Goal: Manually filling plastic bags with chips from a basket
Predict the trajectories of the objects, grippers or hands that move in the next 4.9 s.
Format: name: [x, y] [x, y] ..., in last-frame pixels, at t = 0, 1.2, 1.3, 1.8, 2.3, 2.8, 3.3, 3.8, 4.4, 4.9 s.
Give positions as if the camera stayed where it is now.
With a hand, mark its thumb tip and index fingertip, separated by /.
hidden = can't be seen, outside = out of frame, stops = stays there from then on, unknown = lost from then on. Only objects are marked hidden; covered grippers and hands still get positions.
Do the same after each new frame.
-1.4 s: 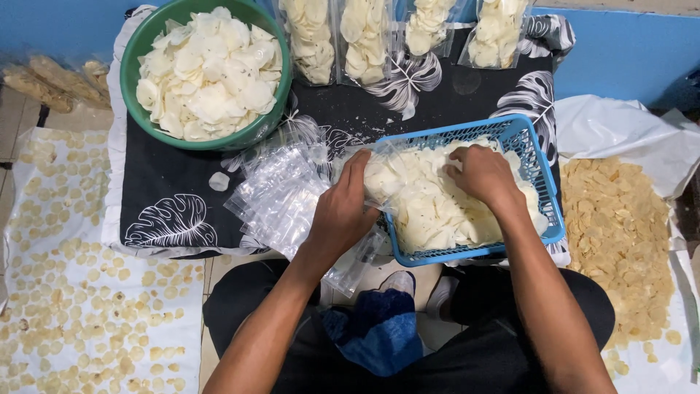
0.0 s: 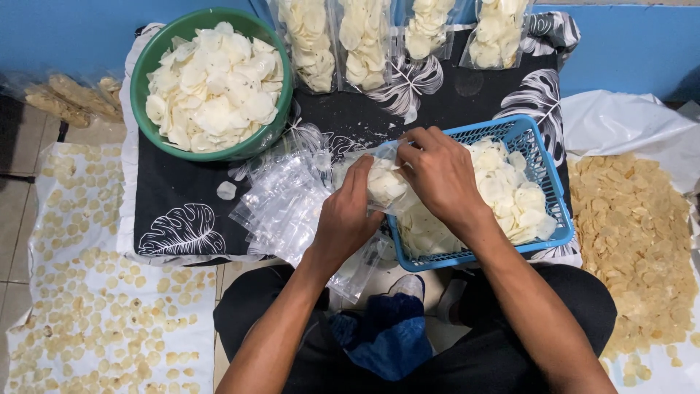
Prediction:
clear plastic bag of chips: [374, 181] [377, 182] [377, 182] [378, 182] [378, 178] [376, 179] [366, 151] [445, 185] [519, 80] [439, 2]
left hand: [376, 207]/[374, 158] [372, 207]/[378, 156] [373, 208]/[379, 155] [372, 207]/[377, 157] [374, 207]/[377, 154] [368, 207]/[376, 158] [389, 187]/[340, 141] [415, 247]/[372, 199] [412, 324]/[396, 292] unknown
right hand: [404, 165]/[405, 166] [410, 170]/[411, 172] [414, 169]/[412, 172] [414, 172]/[408, 175] [405, 187]/[407, 189] [404, 197]/[408, 196] [369, 217]/[416, 113] [437, 177]/[466, 125] [537, 59]/[559, 27] outside

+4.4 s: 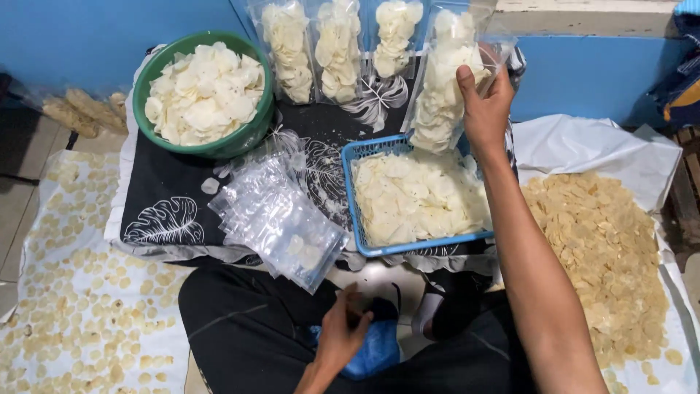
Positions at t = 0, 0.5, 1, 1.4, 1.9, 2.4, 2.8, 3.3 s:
clear plastic bag of chips: [446, 85] [394, 30] [388, 50] [356, 66] stops
empty clear plastic bag: [299, 241] [299, 241] [299, 241] [299, 241] [299, 241] [299, 241] [279, 236] [279, 236]
right hand: [460, 69]/[478, 46] [407, 14]/[415, 4] [399, 33]/[412, 26] [372, 110]/[377, 91] [339, 214]/[341, 196] [322, 242]/[319, 224] [301, 256]/[303, 234] [301, 236]/[304, 221]

